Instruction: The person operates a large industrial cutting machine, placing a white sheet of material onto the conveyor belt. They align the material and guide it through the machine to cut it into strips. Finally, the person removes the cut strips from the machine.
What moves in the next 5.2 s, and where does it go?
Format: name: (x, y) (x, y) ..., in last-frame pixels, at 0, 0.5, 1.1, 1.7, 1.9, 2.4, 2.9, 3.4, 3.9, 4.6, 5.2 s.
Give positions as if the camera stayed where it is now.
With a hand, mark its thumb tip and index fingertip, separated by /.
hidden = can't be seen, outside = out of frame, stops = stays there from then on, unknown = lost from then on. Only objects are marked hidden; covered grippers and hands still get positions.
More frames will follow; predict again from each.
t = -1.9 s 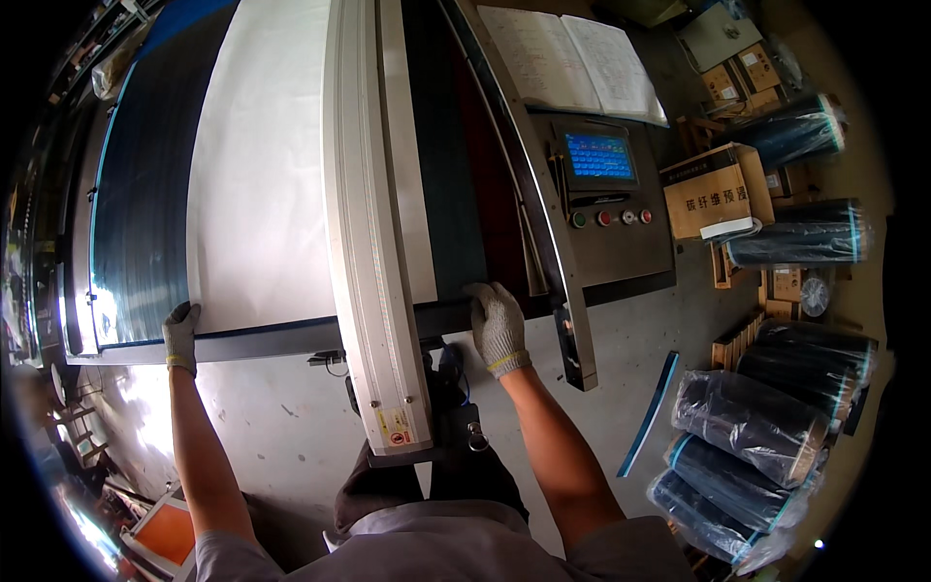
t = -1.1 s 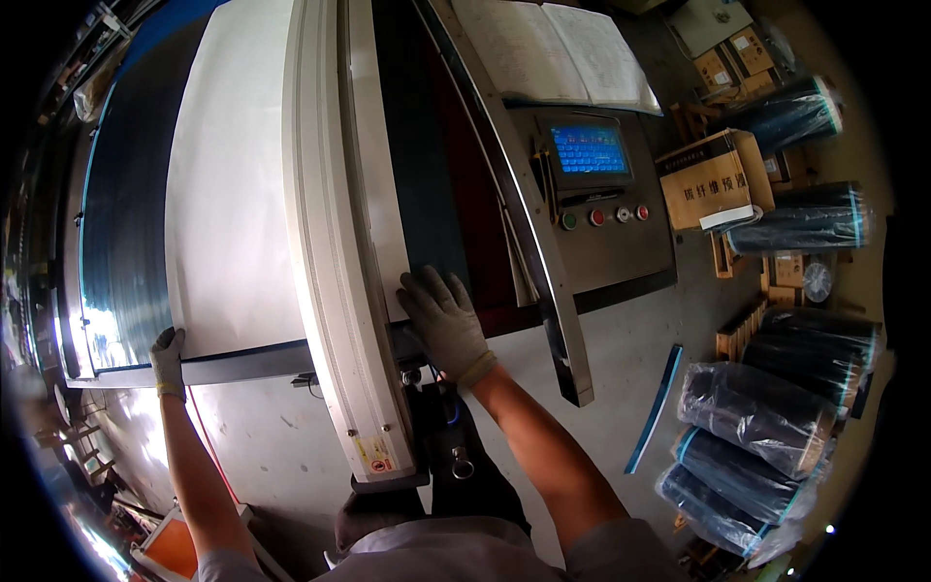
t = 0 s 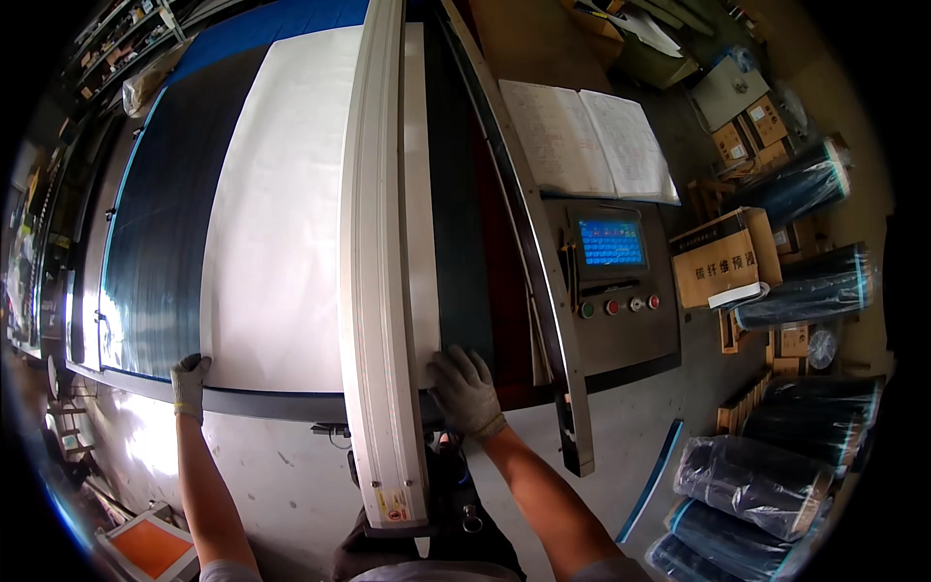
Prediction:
dark green-black material strips: (457, 196) (457, 196) (457, 196) (475, 198) (484, 202) (491, 208) (494, 239) stops
right hand: (433, 392)/(432, 368) (434, 389)/(433, 367) (434, 390)/(432, 368) (451, 380)/(461, 348) (456, 339)/(468, 306) (462, 344)/(471, 315) (457, 381)/(450, 364) (459, 384)/(451, 365) (459, 383)/(451, 364) (442, 391)/(437, 372) (441, 391)/(437, 373)

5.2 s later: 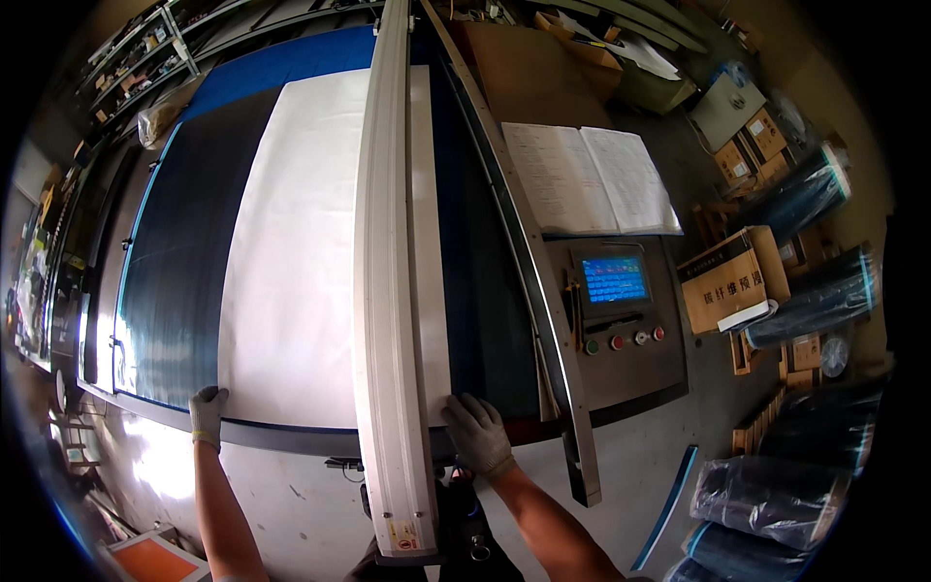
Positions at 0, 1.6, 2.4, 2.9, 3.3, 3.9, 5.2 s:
large white sheet: (323, 236) (322, 252) (321, 268) (320, 264) (322, 244) (322, 233) (327, 225)
long metal clamp bar: (534, 247) (534, 247) (534, 247) (534, 247) (534, 247) (534, 247) (529, 226)
left hand: (224, 393)/(225, 391) (271, 402)/(258, 353) (272, 412)/(260, 350) (272, 414)/(261, 351) (228, 388)/(203, 372) (225, 393)/(209, 385) (283, 414)/(265, 356)
right hand: (451, 427)/(447, 411) (451, 426)/(447, 408) (449, 429)/(445, 404) (445, 428)/(443, 405) (448, 428)/(445, 406) (449, 428)/(445, 407) (592, 462)/(569, 470)

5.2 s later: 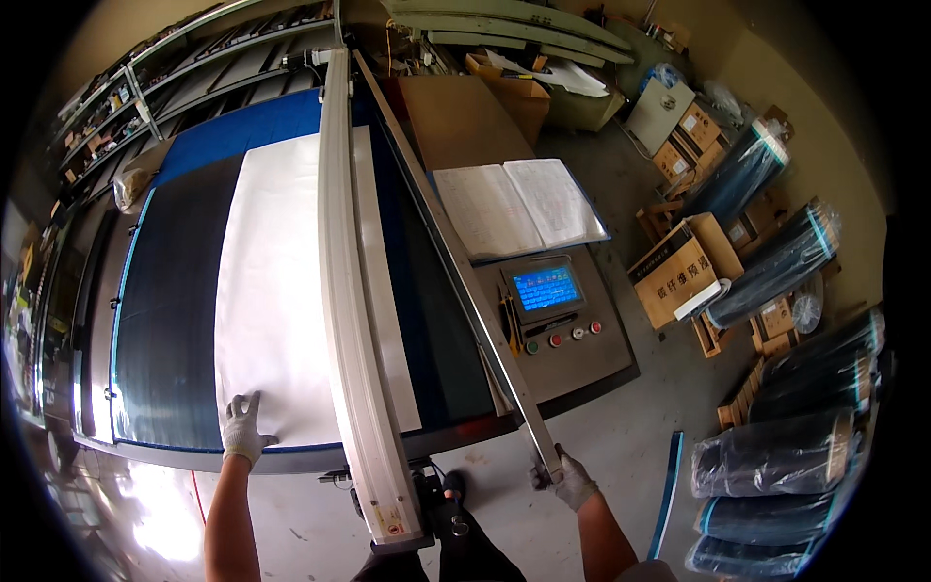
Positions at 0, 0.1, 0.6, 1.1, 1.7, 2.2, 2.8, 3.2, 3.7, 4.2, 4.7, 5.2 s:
long metal clamp bar: (457, 255) (447, 257) (382, 278) (370, 282) stops
right hand: (556, 448)/(537, 459) (548, 452)/(525, 465) (474, 486)/(460, 503) (520, 385)/(526, 375) (515, 392)/(527, 386) (499, 407)/(501, 406) (504, 397)/(504, 394) (508, 401)/(509, 389) (510, 396)/(511, 390) (506, 406)/(509, 389) stops

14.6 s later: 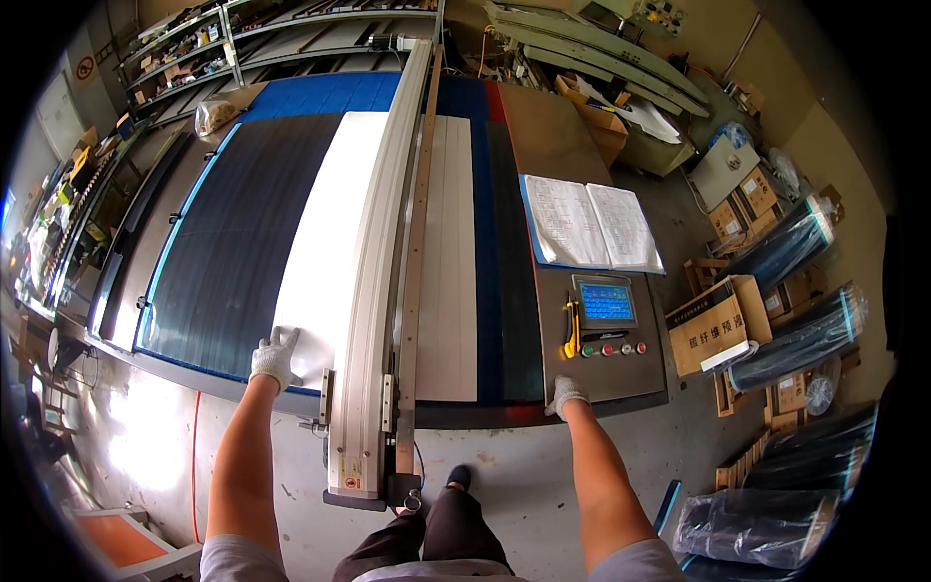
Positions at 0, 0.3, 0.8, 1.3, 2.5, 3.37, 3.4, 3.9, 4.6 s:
right hand: (548, 416)/(560, 387) (547, 416)/(559, 387) (547, 414)/(557, 388) (547, 416)/(557, 390) (527, 421)/(538, 411) (459, 432)/(473, 421) (460, 431)/(473, 421) (470, 419)/(471, 416) (468, 422)/(473, 414)

